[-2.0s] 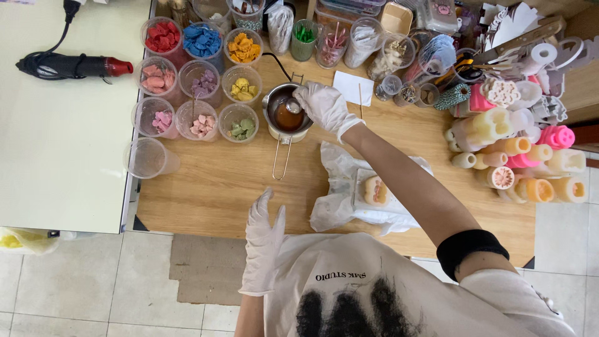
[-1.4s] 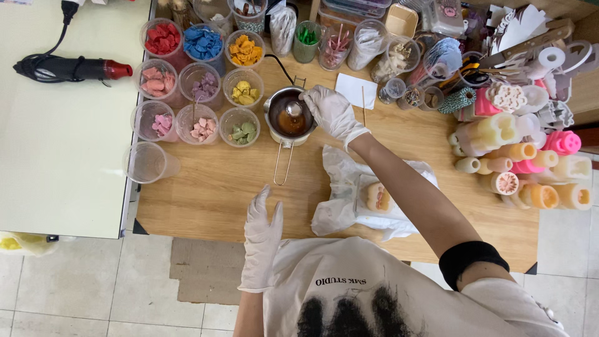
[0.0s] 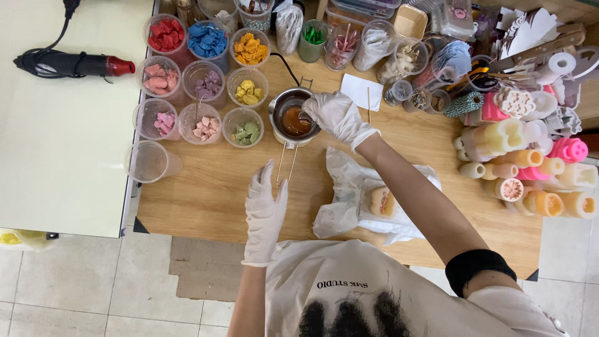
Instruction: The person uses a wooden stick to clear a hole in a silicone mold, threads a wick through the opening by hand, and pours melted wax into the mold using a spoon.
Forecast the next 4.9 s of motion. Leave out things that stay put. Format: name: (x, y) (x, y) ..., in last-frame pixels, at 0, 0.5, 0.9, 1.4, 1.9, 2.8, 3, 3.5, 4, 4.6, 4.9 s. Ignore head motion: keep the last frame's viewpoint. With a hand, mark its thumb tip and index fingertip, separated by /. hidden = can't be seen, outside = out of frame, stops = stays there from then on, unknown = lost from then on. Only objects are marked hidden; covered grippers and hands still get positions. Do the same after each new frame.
steel melting pot with wire handle: (296, 117) (295, 118) (295, 116) (295, 117) (296, 116) (297, 121) (301, 123) (330, 149) (365, 192) (375, 207) (372, 206)
small round metal spoon: (305, 113) (304, 112) (304, 110) (303, 110) (305, 111) (314, 110) (321, 109) (370, 136) (406, 189) (417, 208) (408, 211)
left hand: (285, 183)/(269, 162) (290, 170)/(276, 143) (290, 171)/(277, 142) (289, 171)/(278, 143) (292, 170)/(280, 142) (283, 151)/(297, 167) (285, 156)/(297, 174) (298, 192)/(308, 215) (325, 235)/(327, 255) (331, 249)/(333, 270) (329, 248)/(332, 268)
right hand: (306, 110)/(310, 105) (307, 109)/(309, 105) (309, 107)/(310, 104) (306, 107)/(311, 106) (305, 112)/(313, 111) (326, 113)/(320, 105) (346, 114)/(336, 106) (400, 166)/(393, 149) (424, 219)/(427, 210) (430, 244)/(429, 242) (424, 243)/(419, 234)

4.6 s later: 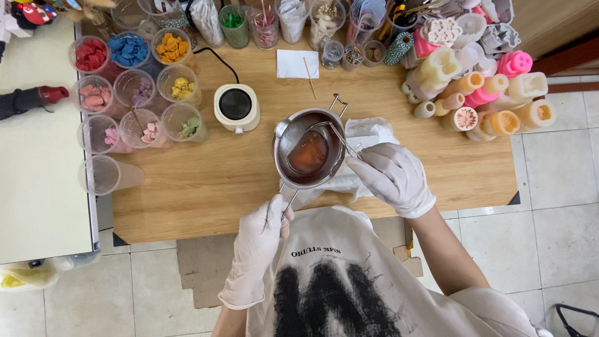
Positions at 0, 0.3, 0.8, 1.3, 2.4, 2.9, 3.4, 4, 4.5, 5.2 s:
small round metal spoon: (335, 132) (328, 138) (317, 140) (314, 140) (330, 127) (331, 125) (336, 127) (334, 138) (329, 145) (330, 150)
right hand: (362, 165)/(350, 158) (357, 167)/(339, 154) (349, 168)/(328, 155) (343, 167)/(330, 149) (372, 126)/(358, 122) (374, 124)/(361, 121) (376, 125)/(363, 123) (363, 135)/(354, 134) (351, 140)/(342, 139) (351, 140)/(345, 142)

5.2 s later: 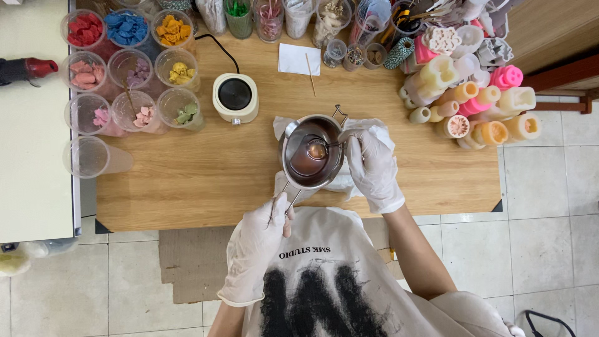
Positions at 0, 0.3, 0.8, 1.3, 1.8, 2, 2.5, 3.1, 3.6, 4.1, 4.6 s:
steel melting pot with wire handle: (312, 152) (312, 151) (313, 150) (310, 147) (298, 145) (295, 144) (291, 144) (291, 144) (291, 143) (295, 146) (301, 146)
small round metal spoon: (328, 147) (329, 149) (331, 148) (335, 147) (342, 146) (344, 149) (345, 151) (346, 149) (345, 151) (347, 141) (335, 134)
left hand: (284, 198)/(290, 220) (284, 197)/(291, 219) (286, 196)/(293, 219) (286, 190)/(291, 212) (278, 188)/(285, 207) (276, 183)/(284, 201) (272, 183)/(280, 201) (272, 184)/(281, 199) (272, 183)/(281, 202) (274, 186)/(283, 203) (279, 189)/(287, 207)
right hand: (350, 138)/(344, 140) (354, 134)/(346, 139) (358, 132)/(349, 136) (361, 130)/(353, 137) (370, 132)/(360, 139) (370, 133)/(361, 140) (367, 141)/(360, 143) (364, 148)/(359, 148) (356, 161)/(352, 156) (379, 135)/(369, 138) (361, 132)/(354, 134)

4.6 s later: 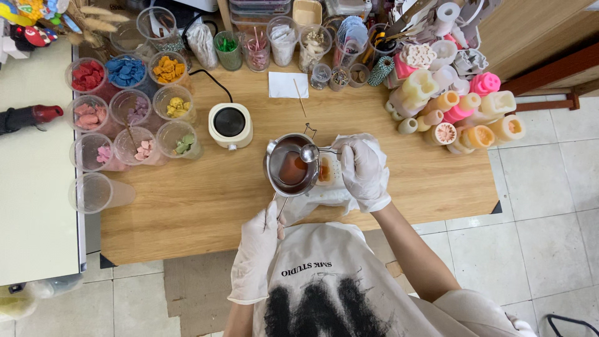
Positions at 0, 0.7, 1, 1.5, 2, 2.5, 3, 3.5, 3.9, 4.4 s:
small round metal spoon: (321, 151) (314, 156) (315, 156) (317, 151) (315, 156) (315, 160) (316, 163) (317, 164) (325, 163) (337, 163)
right hand: (345, 147)/(338, 149) (331, 153)/(327, 152) (334, 154)/(329, 152) (339, 153)/(334, 151) (330, 155)/(325, 153) (331, 154)/(328, 154) (335, 150)/(330, 153) (338, 148)/(333, 153) (349, 148)/(341, 154) (360, 148)/(354, 155)

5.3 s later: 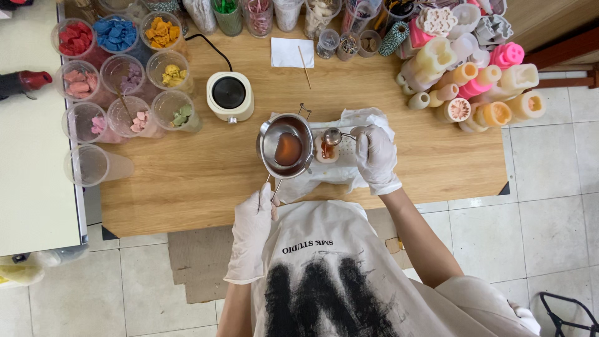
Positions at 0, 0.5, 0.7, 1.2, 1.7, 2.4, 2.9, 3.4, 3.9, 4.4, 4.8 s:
steel melting pot with wire handle: (285, 146) (287, 145) (289, 144) (296, 144) (301, 147) (304, 148) (305, 148) (305, 147) (304, 147) (304, 147) (294, 146)
small round metal spoon: (343, 136) (343, 138) (346, 137) (336, 128) (322, 133) (319, 135) (318, 139) (318, 142) (319, 145) (324, 145) (336, 144)
left hand: (269, 188)/(278, 203) (270, 187)/(280, 205) (271, 188)/(279, 206) (277, 188)/(285, 208) (279, 192)/(284, 210) (282, 192)/(285, 212) (283, 192)/(286, 211) (283, 192)/(287, 211) (282, 189)/(287, 209) (282, 189)/(286, 208) (275, 189)/(282, 208)
right hand: (361, 133)/(356, 134) (353, 146)/(350, 144) (366, 134)/(362, 137) (369, 119)/(359, 124) (339, 131)/(334, 130) (332, 134)/(329, 133) (334, 134)/(330, 134) (336, 129)/(332, 131) (339, 127)/(332, 132) (347, 125)/(340, 133) (361, 125)/(353, 134)

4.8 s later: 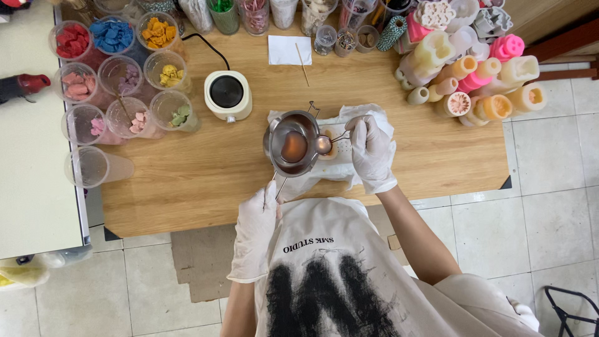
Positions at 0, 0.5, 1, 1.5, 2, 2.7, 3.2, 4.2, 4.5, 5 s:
steel melting pot with wire handle: (292, 143) (286, 148) (285, 149) (283, 149) (284, 148) (297, 148) (301, 149) stops
small round metal spoon: (333, 140) (341, 141) (342, 135) (340, 135) (340, 134) (314, 135) (314, 136) (314, 143) stops
right hand: (358, 121)/(350, 130) (362, 122)/(356, 129) (358, 126)/(353, 129) (348, 134)/(347, 136) (360, 130)/(355, 134) (333, 131)/(329, 131) (327, 135)/(325, 133) (333, 131)/(329, 135) stops

